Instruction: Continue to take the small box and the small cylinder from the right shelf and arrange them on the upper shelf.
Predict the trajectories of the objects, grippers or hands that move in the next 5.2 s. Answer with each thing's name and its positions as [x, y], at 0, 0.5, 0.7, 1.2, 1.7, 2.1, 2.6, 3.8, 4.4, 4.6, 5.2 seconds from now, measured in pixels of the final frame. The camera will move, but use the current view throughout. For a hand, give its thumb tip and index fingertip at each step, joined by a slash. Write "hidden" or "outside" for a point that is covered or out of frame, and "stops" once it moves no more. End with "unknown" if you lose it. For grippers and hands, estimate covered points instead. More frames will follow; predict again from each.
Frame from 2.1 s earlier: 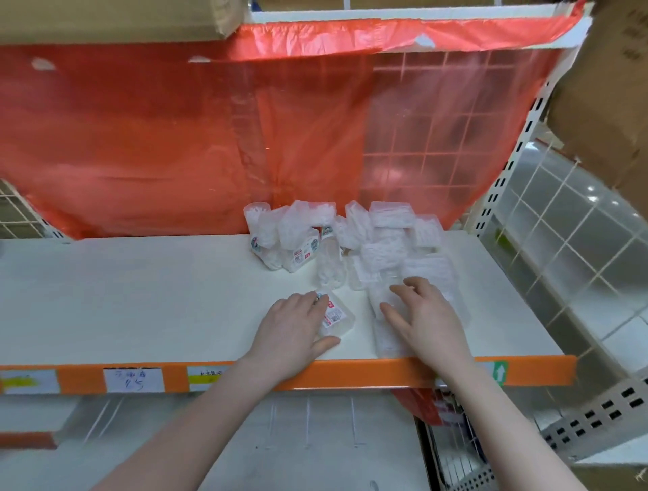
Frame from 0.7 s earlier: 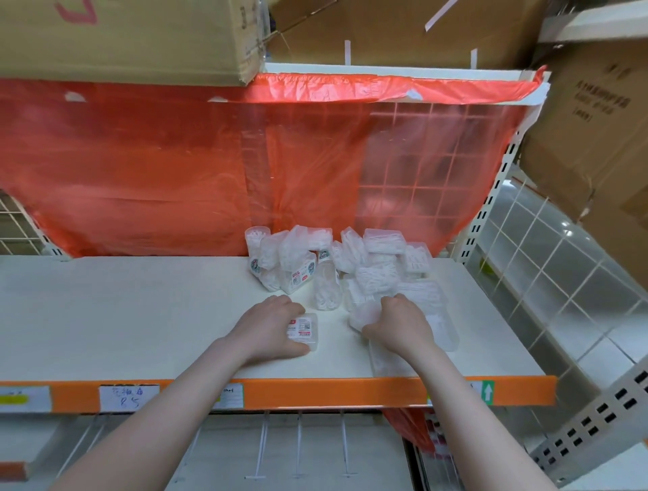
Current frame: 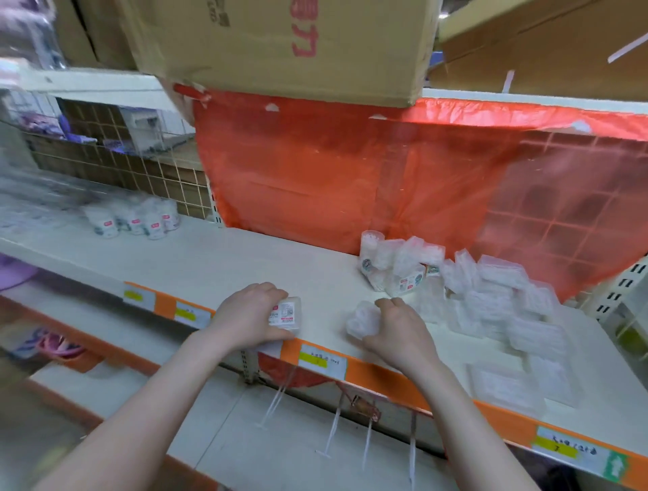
small clear box with printed label: [282, 314] [73, 311] [13, 304] outside [32, 202] [91, 189] [98, 195] [91, 196] [86, 197] stops
small clear plastic box: [366, 320] [128, 301] [60, 286] [13, 241] [28, 211] [43, 200] [42, 204] [23, 211] [7, 203] outside outside
left hand: [299, 329]/[291, 289] [76, 325]/[85, 284] [11, 316]/[23, 280] outside [29, 206]/[43, 185] [81, 194]/[95, 183] [91, 206]/[108, 196] [86, 203]/[101, 193] outside/[4, 197] outside outside
right hand: [358, 325]/[374, 305] [142, 303]/[170, 288] [71, 288]/[106, 278] [32, 252]/[52, 237] [50, 227]/[64, 216] [63, 220]/[84, 208] [64, 225]/[83, 211] [44, 232]/[70, 219] [32, 222]/[59, 204] [11, 217]/[38, 198] outside

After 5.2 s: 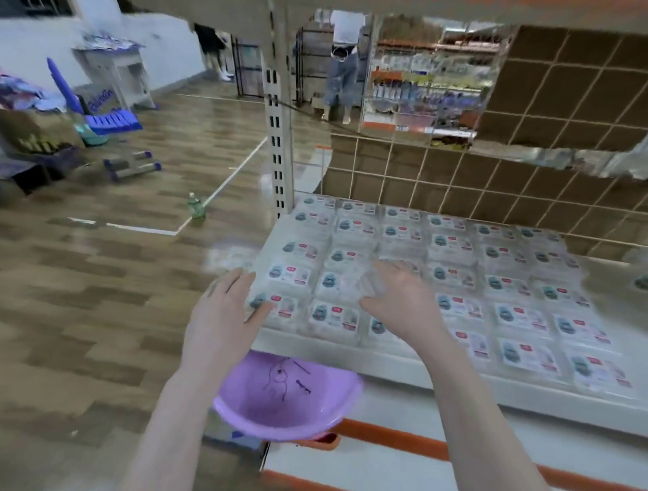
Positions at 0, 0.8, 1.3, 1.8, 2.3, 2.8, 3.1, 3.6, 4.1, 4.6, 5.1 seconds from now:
small clear plastic box: [369, 283] [329, 263] [343, 260] [366, 287] [331, 260] [307, 243] [305, 241] [303, 242] [303, 242] hidden hidden
left hand: [267, 303]/[251, 276] [264, 303]/[254, 275] [270, 296]/[260, 264] [281, 303]/[272, 269] [280, 304]/[269, 271] [281, 302]/[273, 269] [283, 303]/[274, 271] [292, 303]/[285, 268] [469, 361]/[454, 310] outside outside
right hand: [365, 296]/[369, 267] [318, 275]/[326, 244] [341, 268]/[357, 227] [374, 314]/[388, 269] [338, 274]/[346, 242] [318, 254]/[319, 230] [317, 251]/[317, 228] [358, 270]/[365, 251] [602, 418]/[621, 397] outside outside

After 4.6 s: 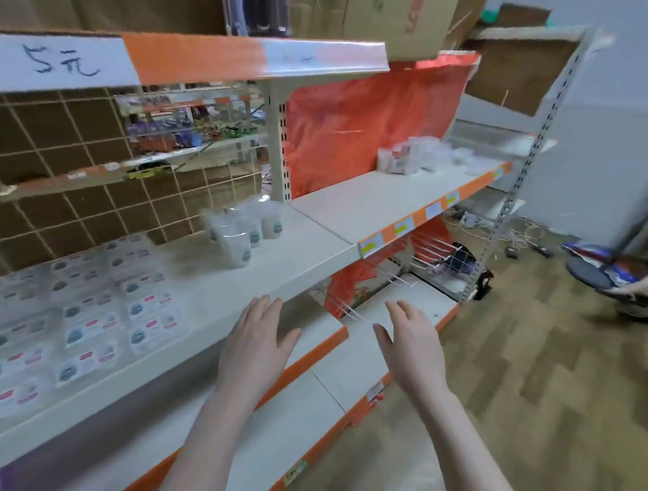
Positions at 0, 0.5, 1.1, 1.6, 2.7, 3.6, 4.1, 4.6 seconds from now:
small clear cylinder of cotton swabs: hidden hidden hidden [444, 153] [436, 158] [451, 164] stops
left hand: [298, 320]/[279, 286] [408, 244]/[394, 224] [419, 186]/[405, 173] [449, 171]/[434, 162] [435, 169]/[433, 155] [456, 174]/[443, 162] [448, 173]/[440, 158] [448, 161]/[438, 156]
right hand: [376, 325]/[388, 303] [448, 253]/[457, 243] [461, 188]/[465, 182] [474, 171]/[471, 164] [472, 172]/[467, 162] [472, 175]/[467, 164] [472, 173]/[467, 164] [467, 172]/[461, 165]

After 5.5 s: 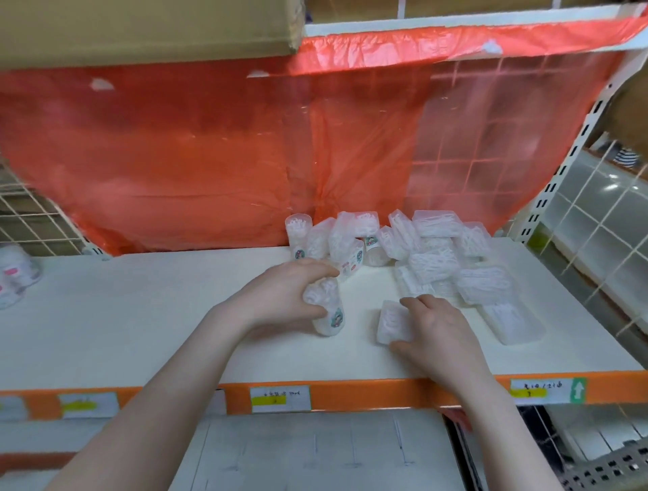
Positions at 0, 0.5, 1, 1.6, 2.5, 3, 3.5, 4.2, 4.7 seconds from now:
small clear cylinder of cotton swabs: [325, 306] [32, 372] outside outside outside outside outside outside hidden
small clear plastic box: [398, 324] [145, 375] outside outside outside outside outside outside outside
left hand: [325, 307]/[341, 268] [16, 383]/[46, 325] outside outside outside outside outside outside outside
right hand: [392, 336]/[396, 301] [146, 389]/[162, 342] outside outside outside outside outside outside outside

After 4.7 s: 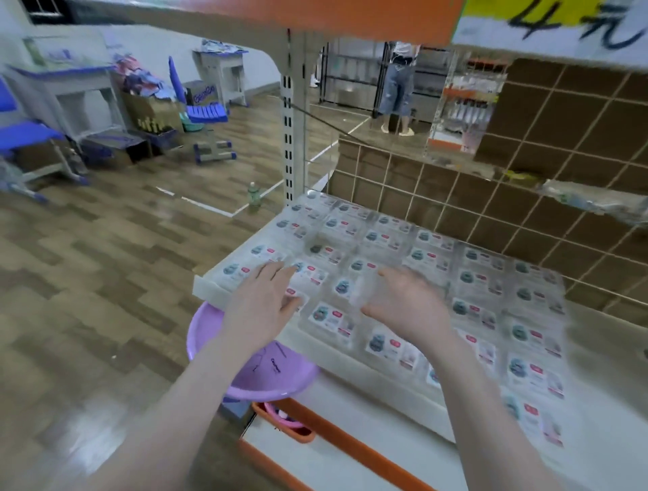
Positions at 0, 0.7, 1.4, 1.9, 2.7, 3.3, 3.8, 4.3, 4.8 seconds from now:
small clear plastic box: [369, 290] [330, 273] [317, 242] [354, 287] [326, 251] [326, 244] [325, 245] [325, 245] hidden
left hand: [295, 300]/[288, 271] [269, 291]/[263, 269] [266, 290]/[262, 270] [264, 282]/[261, 272] [268, 291]/[263, 268] [272, 275]/[270, 254] [284, 292]/[283, 267] [456, 414]/[450, 357] outside
right hand: [368, 300]/[378, 277] [321, 286]/[340, 259] [306, 258]/[323, 222] [352, 309]/[374, 268] [329, 261]/[333, 238] [330, 252]/[330, 232] [390, 340]/[407, 324] outside unknown

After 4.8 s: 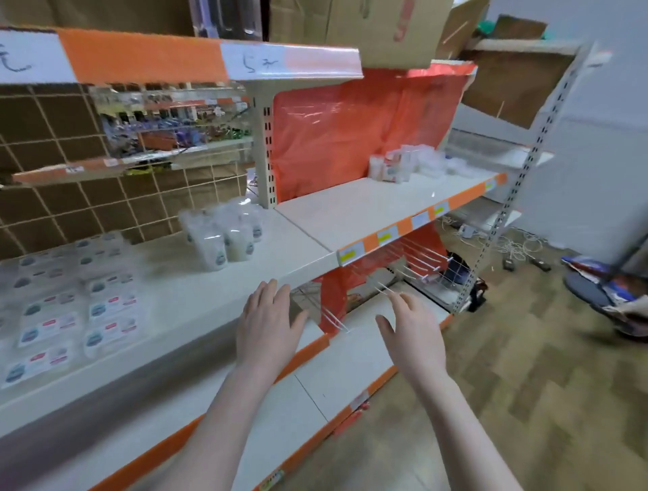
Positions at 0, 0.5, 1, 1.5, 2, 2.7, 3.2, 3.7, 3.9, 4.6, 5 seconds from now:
small clear plastic box: hidden hidden [433, 173] [433, 173] [433, 173] [434, 173] [444, 178] [444, 186] [443, 187] [437, 187] [424, 191]
small clear plastic box: hidden hidden hidden [458, 163] [458, 163] [460, 164] [462, 167] [466, 168] [469, 169] [469, 170] [455, 172]
left hand: [305, 302]/[287, 274] [390, 234]/[375, 217] [413, 192]/[400, 180] [443, 179]/[427, 171] [445, 176]/[431, 168] [448, 176]/[436, 166] [462, 184]/[450, 171] [454, 188]/[451, 173] [449, 186]/[448, 174] [451, 185]/[436, 176] [441, 189]/[422, 173]
right hand: [380, 314]/[388, 297] [436, 248]/[441, 242] [457, 198]/[460, 193] [469, 176]/[468, 169] [461, 170]/[456, 156] [458, 171]/[453, 160] [460, 174]/[457, 162] [466, 173]/[463, 166] [469, 175]/[466, 167] [469, 175]/[465, 165] [456, 177]/[450, 167]

